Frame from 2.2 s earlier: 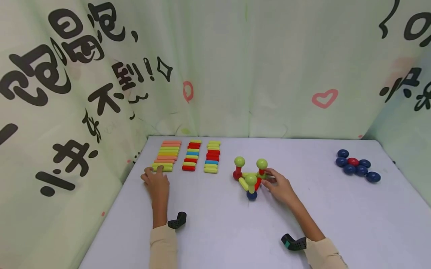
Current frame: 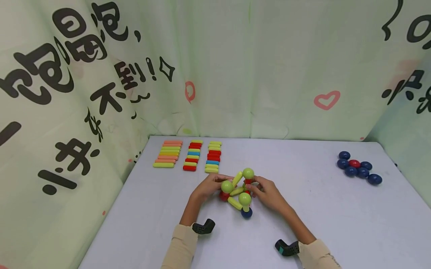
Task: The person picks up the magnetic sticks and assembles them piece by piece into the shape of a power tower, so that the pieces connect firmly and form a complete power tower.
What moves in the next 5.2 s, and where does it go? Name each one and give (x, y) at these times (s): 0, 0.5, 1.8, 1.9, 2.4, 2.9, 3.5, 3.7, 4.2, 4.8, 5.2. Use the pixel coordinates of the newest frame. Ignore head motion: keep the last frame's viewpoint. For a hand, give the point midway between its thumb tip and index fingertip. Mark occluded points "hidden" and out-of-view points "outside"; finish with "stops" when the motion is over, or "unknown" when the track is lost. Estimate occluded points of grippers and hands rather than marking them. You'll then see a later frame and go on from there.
long yellow-green magnetic stick: (236, 181) (237, 183) (235, 181) (233, 178) (228, 197) (230, 198) (232, 199) stops
long yellow-green magnetic stick: (163, 165) (163, 165) (161, 171) (161, 173) (188, 166) (224, 171) (234, 178) (236, 180) (239, 184) stops
left hand: (238, 179) (238, 178) (173, 170) (172, 170) (195, 158) (229, 164) (238, 175) (239, 176) (241, 180) (203, 163) (180, 165)
right hand: (251, 183) (252, 183) (249, 194) (250, 194) (254, 193) (255, 191) (256, 188) (256, 187) (254, 185) (258, 191) (253, 198)

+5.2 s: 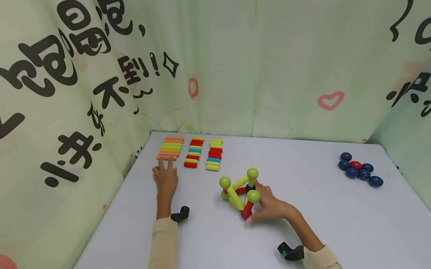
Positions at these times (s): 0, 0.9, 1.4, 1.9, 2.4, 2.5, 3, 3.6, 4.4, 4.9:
long yellow-green magnetic stick: (236, 198) (237, 195) (243, 202) (245, 200) (246, 200) (246, 201) stops
long yellow-green magnetic stick: (240, 183) (232, 179) (227, 195) (229, 196) (229, 197) (229, 197) (229, 198) (231, 200) (231, 201) (231, 197)
long pink magnetic stick: (166, 158) (191, 158) (221, 164) (233, 173) (237, 179) (237, 180) (237, 181) (239, 183) (242, 187) (243, 185)
left hand: (181, 162) (198, 151) (227, 157) (239, 169) (241, 175) (240, 176) (242, 176) (242, 180) (219, 169) (221, 170)
right hand: (254, 196) (248, 194) (250, 195) (253, 188) (252, 187) (252, 186) (253, 186) (253, 186) (255, 198) (256, 198)

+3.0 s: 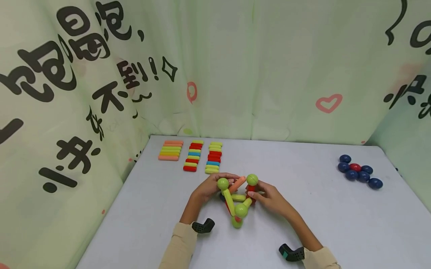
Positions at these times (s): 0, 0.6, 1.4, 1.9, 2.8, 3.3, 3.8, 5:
magnetic stick-and-ball tower: (238, 200) (239, 201) (241, 203) (241, 201) (241, 192) stops
long yellow-green magnetic stick: (229, 201) (230, 203) (231, 205) (231, 201) (230, 186) (230, 187) (231, 190) (230, 186)
short yellow-green magnetic stick: (212, 171) (212, 171) (212, 171) (213, 172) (225, 160) (241, 169) (245, 176) (245, 177)
left hand: (241, 180) (242, 183) (219, 172) (220, 173) (232, 157) (246, 167) (249, 173) (220, 172)
right hand: (253, 189) (253, 189) (255, 201) (255, 201) (256, 192) (261, 182) (260, 182) (253, 199)

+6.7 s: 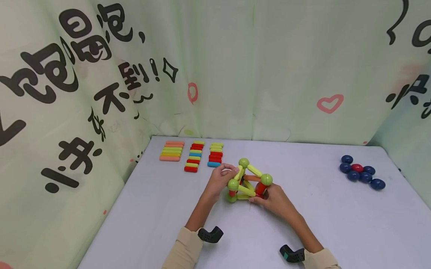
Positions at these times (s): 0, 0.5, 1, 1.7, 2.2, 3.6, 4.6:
short yellow-green magnetic stick: (239, 174) (239, 173) (239, 173) (246, 168) stops
short red magnetic stick: (191, 170) (191, 170) (194, 170) (198, 172) (233, 166) (248, 178) (250, 179)
short yellow-green magnetic stick: (192, 165) (192, 165) (192, 165) (192, 165) (192, 165) (192, 165) (191, 174)
left hand: (242, 168) (240, 167) (209, 167) (207, 171) (240, 167) (236, 165) (198, 174)
right hand: (259, 194) (257, 191) (258, 192) (263, 188) (266, 180) (262, 190) (263, 191)

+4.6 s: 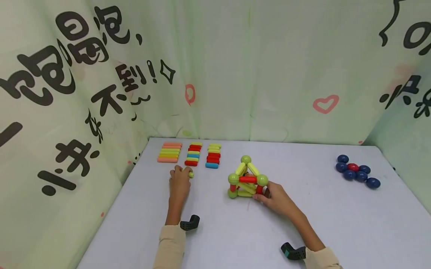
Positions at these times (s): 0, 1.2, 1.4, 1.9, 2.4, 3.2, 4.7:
magnetic stick-and-ball tower: (246, 180) (240, 194) (240, 194) (239, 194) (240, 193) (254, 178) (254, 177)
long yellow-green magnetic stick: (246, 188) (240, 202) (240, 202) (239, 202) (240, 202) (253, 186) (253, 184)
long pink magnetic stick: (249, 175) (243, 189) (242, 188) hidden hidden hidden hidden
short yellow-green magnetic stick: (254, 170) (246, 183) (246, 182) (246, 182) (246, 182) (261, 169) (261, 166)
short yellow-green magnetic stick: (240, 170) (232, 183) (233, 183) (232, 183) (232, 182) (248, 168) (248, 165)
short red magnetic stick: (248, 179) (241, 194) (241, 194) (240, 194) (240, 194) (254, 178) (254, 175)
short yellow-green magnetic stick: (189, 175) (233, 164) (236, 165) (237, 165) (239, 163) (256, 152) (255, 148)
short blue magnetic stick: (211, 165) (211, 165) (211, 165) (211, 165) (213, 168) (216, 172) (241, 165)
left hand: (196, 175) (240, 164) (241, 164) (243, 166) (240, 163) (222, 171) (235, 162)
right hand: (261, 191) (250, 202) (250, 202) (247, 203) (248, 202) (263, 188) (263, 184)

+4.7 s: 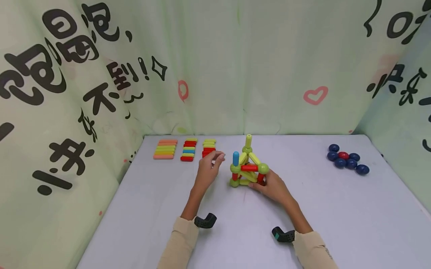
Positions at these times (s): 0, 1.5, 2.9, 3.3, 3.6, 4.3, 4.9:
long yellow-green magnetic stick: (248, 176) (237, 177) hidden hidden hidden (238, 175) (237, 173)
short red magnetic stick: (249, 168) (239, 165) (235, 161) (234, 161) (235, 162) (238, 164) (238, 165)
short yellow-green magnetic stick: (249, 141) (258, 147) stops
short blue magnetic stick: (236, 158) (232, 147) stops
short red magnetic stick: (187, 158) (230, 160) (247, 166) stops
dark blue magnetic ball: (340, 163) (340, 163) (340, 163) (342, 163) (333, 167) (293, 144) (261, 136)
left hand: (230, 156) (237, 161) (253, 171) (253, 173) (252, 173) (236, 155) (242, 158)
right hand: (258, 176) (248, 185) (309, 158) (341, 157) (333, 163) (294, 143) (266, 137)

